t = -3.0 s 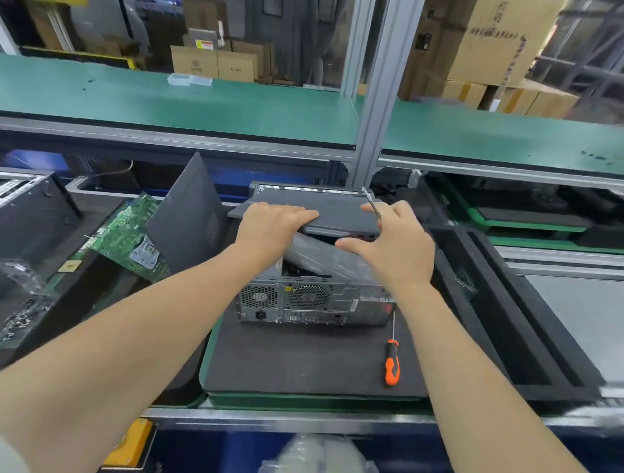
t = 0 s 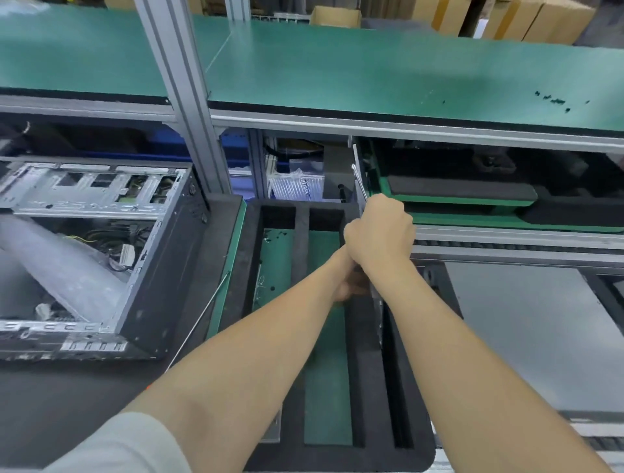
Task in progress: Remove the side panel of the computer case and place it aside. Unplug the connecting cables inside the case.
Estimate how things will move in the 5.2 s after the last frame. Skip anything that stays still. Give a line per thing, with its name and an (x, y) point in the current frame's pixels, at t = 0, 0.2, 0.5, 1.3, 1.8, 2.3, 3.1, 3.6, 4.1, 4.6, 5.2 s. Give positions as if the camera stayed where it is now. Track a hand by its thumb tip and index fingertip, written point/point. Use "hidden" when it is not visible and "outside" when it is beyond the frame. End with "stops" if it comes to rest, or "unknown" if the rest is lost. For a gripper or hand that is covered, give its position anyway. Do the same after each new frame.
dark gray metal side panel: (371, 256) (377, 247) (377, 246) (377, 240) stops
long plastic-wrapped part: (60, 268) (60, 268) (60, 268) (60, 268) (57, 272) (54, 270) outside (96, 148) (267, 292) (302, 365) (325, 386)
yellow-handled screwdriver: (362, 190) (340, 179) (305, 161) (6, 243) hidden hidden (24, 226) (178, 282) (318, 309) (342, 405) (341, 360)
right hand: (366, 225)/(370, 222) (370, 223)/(379, 211) (307, 187)/(317, 172) outside (91, 301)/(110, 266) (64, 311)/(95, 285) outside/(23, 224) (107, 223)/(149, 159) (260, 300)/(295, 275) (301, 369)/(332, 328) (314, 389)/(342, 342)

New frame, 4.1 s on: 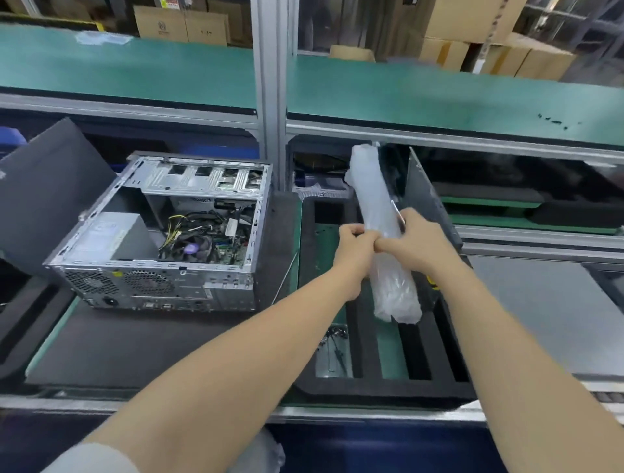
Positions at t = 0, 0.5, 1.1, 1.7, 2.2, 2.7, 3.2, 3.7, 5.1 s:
long plastic-wrapped part: (382, 234) (387, 306) (400, 327) (378, 304) stops
yellow-handled screwdriver: (415, 249) (416, 341) (407, 313) (387, 264) (231, 196) (190, 190) (222, 188) (200, 216) (180, 328)
left hand: (377, 239)/(371, 232) (383, 314)/(385, 294) (379, 350)/(388, 323) (340, 273)/(349, 266) (218, 201)/(218, 205) (183, 215)/(186, 195) (226, 207)/(219, 191) (200, 213)/(208, 214) (145, 253)/(156, 245)
right hand: (373, 243)/(392, 229) (383, 313)/(401, 286) (390, 333)/(404, 302) (362, 247)/(373, 249) (220, 151)/(205, 166) (188, 156)/(169, 167) (209, 169)/(206, 181) (184, 185)/(191, 206) (157, 243)/(157, 255)

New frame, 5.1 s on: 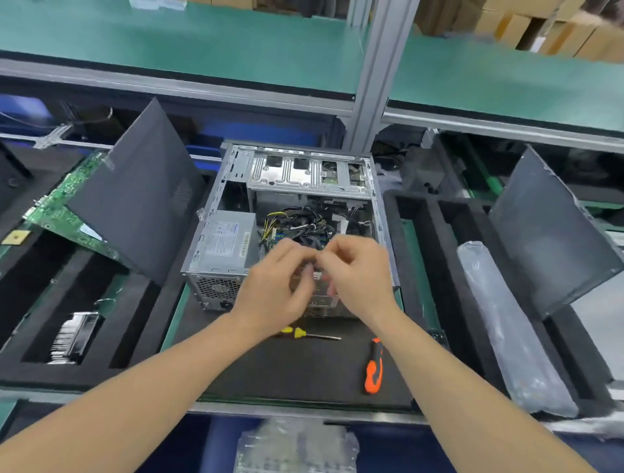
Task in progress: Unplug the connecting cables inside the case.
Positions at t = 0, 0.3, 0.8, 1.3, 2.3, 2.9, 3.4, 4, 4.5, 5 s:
bundle of connecting cables: (312, 224) (331, 218) (344, 221) (352, 225) (347, 218) (324, 198) (319, 207) (317, 204) (326, 208) (328, 207)
left hand: (306, 266)/(314, 257) (324, 198)/(336, 193) (342, 208)/(360, 189) (341, 206)/(359, 189) (329, 207)/(359, 186) (323, 198)/(328, 208) (311, 200)/(321, 193) (309, 187)/(312, 184) (315, 190)/(319, 186) (316, 190)/(320, 188)
right hand: (324, 257)/(325, 270) (349, 209)/(344, 212) (365, 198)/(351, 211) (360, 213)/(344, 216) (367, 192)/(352, 208) (355, 162)/(346, 175) (350, 235)/(350, 241) (355, 238)/(348, 237) (349, 235)/(345, 237) (351, 232)/(345, 231)

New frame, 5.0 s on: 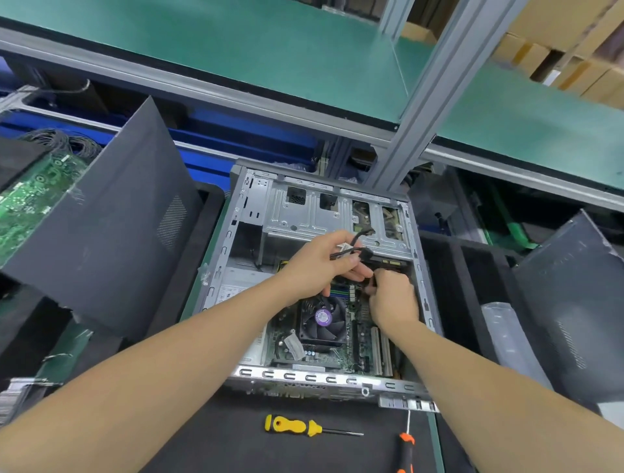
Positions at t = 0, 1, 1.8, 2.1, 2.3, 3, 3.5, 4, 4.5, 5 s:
bundle of connecting cables: (351, 253) (419, 261) (349, 269) (349, 275) (347, 275) (349, 281) (347, 282) stops
left hand: (356, 253)/(361, 250) (418, 262)/(405, 248) (342, 269)/(340, 278) (338, 273)/(341, 277) (333, 273)/(338, 282) (353, 302)/(332, 293) (354, 302)/(334, 287) (353, 302)/(331, 293) stops
right hand: (381, 292)/(373, 290) (429, 251)/(429, 277) (376, 305)/(370, 293) (384, 304)/(373, 298) (384, 296)/(373, 296) (381, 298)/(366, 287) (380, 297)/(365, 288) (379, 300)/(365, 292) (377, 299)/(365, 292) (380, 303)/(366, 295)

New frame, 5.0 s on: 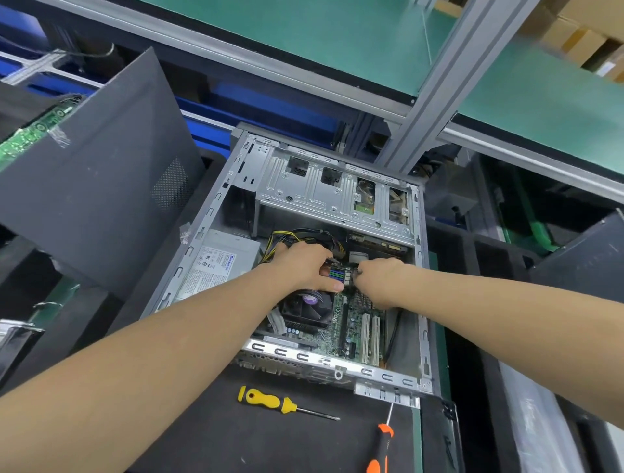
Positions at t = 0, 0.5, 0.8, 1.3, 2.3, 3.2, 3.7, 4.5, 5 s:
bundle of connecting cables: (339, 266) (338, 269) (339, 272) (337, 272) (350, 273) (343, 281) (347, 271) (347, 263) (348, 259)
left hand: (343, 285)/(324, 273) (342, 285)/(330, 266) (345, 283)/(333, 265) (344, 285)/(333, 264) (346, 278)/(327, 260) (320, 273)/(349, 273) (323, 267)/(339, 264) (319, 265)/(335, 261) (316, 268)/(333, 263)
right hand: (374, 288)/(361, 279) (371, 339)/(365, 340) (373, 343)/(367, 341) (379, 343)/(370, 344) (384, 282)/(376, 282) (340, 321)/(348, 325) (380, 287)/(373, 278) (383, 274)/(374, 257) (384, 277)/(374, 254)

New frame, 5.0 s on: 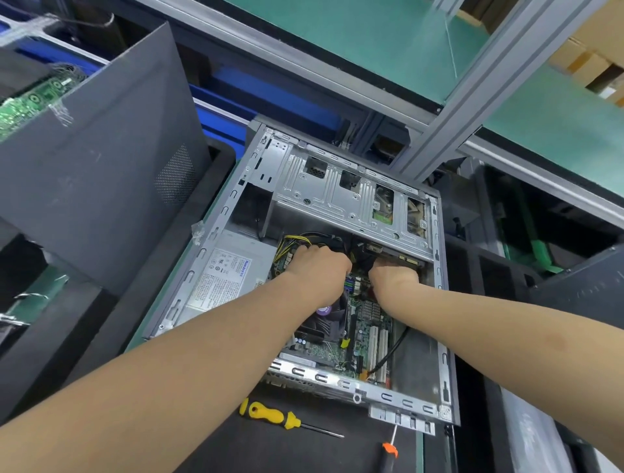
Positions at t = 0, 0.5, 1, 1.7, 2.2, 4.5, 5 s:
bundle of connecting cables: (358, 267) (357, 276) (347, 290) (335, 257) (335, 269) (341, 271) (341, 272)
left hand: (326, 276)/(344, 271) (330, 268)/(344, 272) (310, 266)/(347, 269) (304, 262)/(332, 269) (304, 268)/(327, 283) (310, 273)/(327, 283) (311, 275)/(329, 283)
right hand: (392, 288)/(382, 263) (386, 302)/(374, 284) (349, 343)/(374, 348) (357, 270)/(351, 263) (359, 272)/(355, 261) unknown

